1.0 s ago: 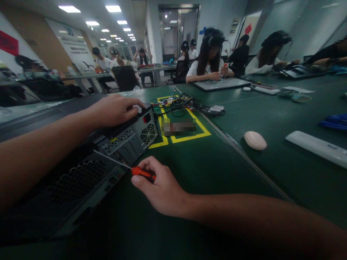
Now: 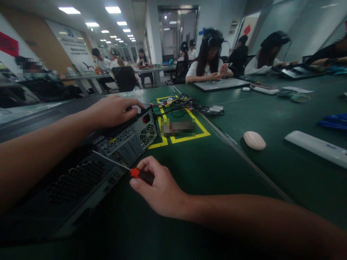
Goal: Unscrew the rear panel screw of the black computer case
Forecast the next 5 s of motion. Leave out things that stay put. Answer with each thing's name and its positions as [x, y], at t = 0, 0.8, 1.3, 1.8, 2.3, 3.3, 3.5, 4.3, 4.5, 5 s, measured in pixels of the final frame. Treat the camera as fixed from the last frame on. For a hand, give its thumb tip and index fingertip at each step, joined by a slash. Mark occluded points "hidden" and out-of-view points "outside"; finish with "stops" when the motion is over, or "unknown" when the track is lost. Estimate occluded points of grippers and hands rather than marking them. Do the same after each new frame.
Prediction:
right hand: [128, 183]/[136, 174] [127, 181]/[135, 175] [130, 174]/[132, 180] [130, 180]/[137, 173] [132, 177]/[133, 172] [135, 174]/[136, 177] [131, 184]/[138, 174] [133, 180]/[137, 175] [133, 177]/[136, 175] [131, 184]/[138, 174]

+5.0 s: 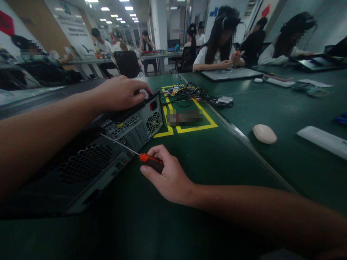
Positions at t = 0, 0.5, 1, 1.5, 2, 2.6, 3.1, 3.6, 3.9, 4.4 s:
right hand: [140, 169]/[146, 161] [141, 167]/[147, 161] [141, 168]/[146, 161] [142, 164]/[143, 162] [139, 170]/[145, 161] [140, 167]/[145, 161] [142, 161]/[141, 164] [139, 169]/[144, 162] stops

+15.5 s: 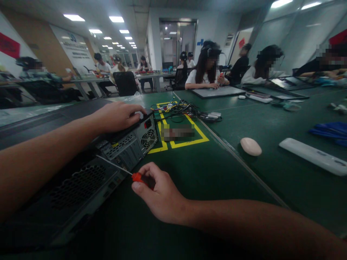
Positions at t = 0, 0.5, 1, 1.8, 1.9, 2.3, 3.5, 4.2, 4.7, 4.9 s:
right hand: [129, 186]/[137, 179] [130, 183]/[136, 181] [132, 178]/[135, 185] [131, 186]/[137, 180] [131, 185]/[137, 179] [131, 185]/[137, 180] [128, 188]/[135, 177] [130, 185]/[136, 178] [131, 183]/[134, 183] [132, 180]/[133, 186]

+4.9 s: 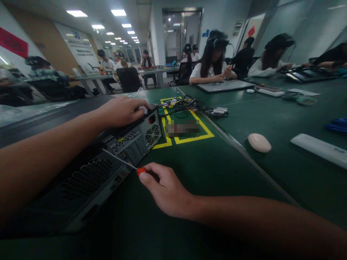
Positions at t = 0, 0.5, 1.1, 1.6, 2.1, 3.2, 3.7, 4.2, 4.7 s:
right hand: [137, 175]/[138, 180] [136, 183]/[142, 175] [136, 181]/[142, 174] [136, 180]/[140, 175] [137, 177]/[139, 176] [134, 179]/[139, 174] [135, 180]/[143, 175] [136, 178]/[142, 176] [138, 174]/[139, 179]

